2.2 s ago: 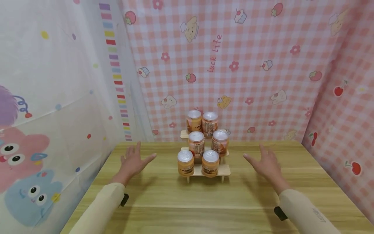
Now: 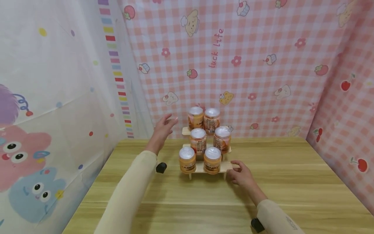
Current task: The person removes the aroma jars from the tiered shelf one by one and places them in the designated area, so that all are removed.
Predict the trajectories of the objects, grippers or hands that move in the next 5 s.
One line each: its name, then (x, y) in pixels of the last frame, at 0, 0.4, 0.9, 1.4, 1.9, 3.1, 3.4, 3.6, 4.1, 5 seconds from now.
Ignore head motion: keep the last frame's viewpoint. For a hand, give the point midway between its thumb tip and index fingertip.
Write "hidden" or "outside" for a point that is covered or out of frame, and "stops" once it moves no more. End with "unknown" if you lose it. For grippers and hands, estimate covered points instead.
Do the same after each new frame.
orange aroma jar with silver lid: (196, 118) (196, 118) (196, 118) (191, 114) (164, 115) (185, 186) (194, 190) (193, 189) (190, 187) (190, 187)
left hand: (175, 115) (187, 111) (194, 114) (190, 109) (162, 109) (182, 178) (192, 182) (192, 181) (189, 180) (174, 162)

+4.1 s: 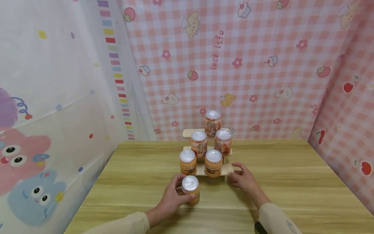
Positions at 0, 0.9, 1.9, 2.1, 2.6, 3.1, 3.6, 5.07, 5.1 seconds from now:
peach-pink aroma jar with silver lid: (213, 122) (213, 122) (213, 122) (213, 122) (213, 122) (213, 122) (212, 123) (166, 126) (166, 127)
left hand: (190, 183) (175, 165) (187, 122) (192, 116) (205, 114) (211, 117) (211, 116) (165, 119) (164, 121)

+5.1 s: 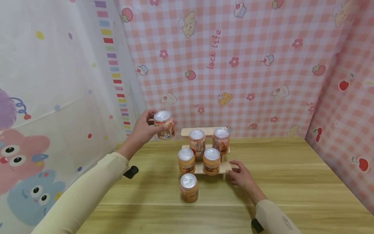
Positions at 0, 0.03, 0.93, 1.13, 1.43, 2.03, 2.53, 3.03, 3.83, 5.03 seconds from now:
peach-pink aroma jar with silver lid: (164, 125) (164, 126) (158, 160) (158, 167) (163, 173) (169, 182) (171, 183) (169, 185) stops
left hand: (163, 118) (163, 120) (158, 155) (158, 161) (162, 168) (169, 176) (170, 177) (169, 179) (164, 161) (175, 130)

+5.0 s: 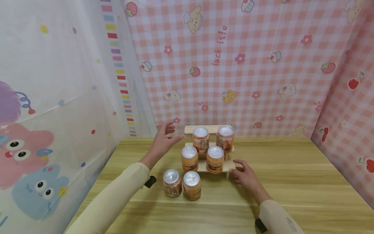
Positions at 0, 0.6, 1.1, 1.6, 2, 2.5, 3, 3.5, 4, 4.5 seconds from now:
peach-pink aroma jar with silver lid: (200, 140) (200, 140) (201, 140) (200, 140) (200, 138) (196, 127) (184, 126) (164, 139) (150, 155) (145, 167)
left hand: (179, 127) (192, 128) (199, 132) (200, 133) (200, 132) (196, 122) (184, 121) (165, 133) (151, 149) (146, 160)

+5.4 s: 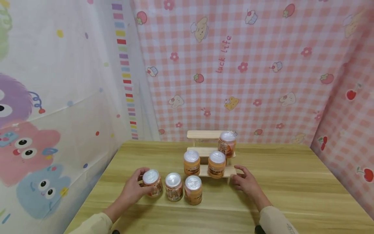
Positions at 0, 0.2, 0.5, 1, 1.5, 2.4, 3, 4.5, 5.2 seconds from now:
peach-pink aroma jar with silver lid: (227, 144) (227, 144) (227, 144) (227, 144) (227, 144) (227, 144) (226, 144) (234, 182) (215, 191)
left hand: (154, 176) (155, 179) (155, 179) (153, 169) (161, 148) (185, 128) (190, 133) stops
right hand: (230, 169) (230, 169) (230, 169) (230, 169) (230, 169) (242, 146) (226, 135) (230, 173) (211, 182)

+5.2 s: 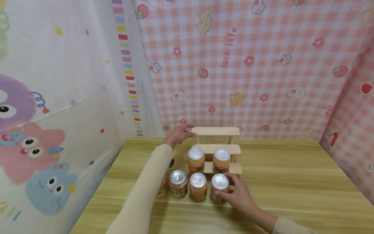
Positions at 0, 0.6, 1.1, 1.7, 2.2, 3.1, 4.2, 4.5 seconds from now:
orange aroma jar with silver lid: (221, 161) (221, 161) (221, 161) (221, 161) (222, 161) (228, 163) (243, 185) (242, 187)
right hand: (216, 180) (222, 177) (228, 167) (225, 155) (221, 153) (225, 154) (240, 176) (238, 177)

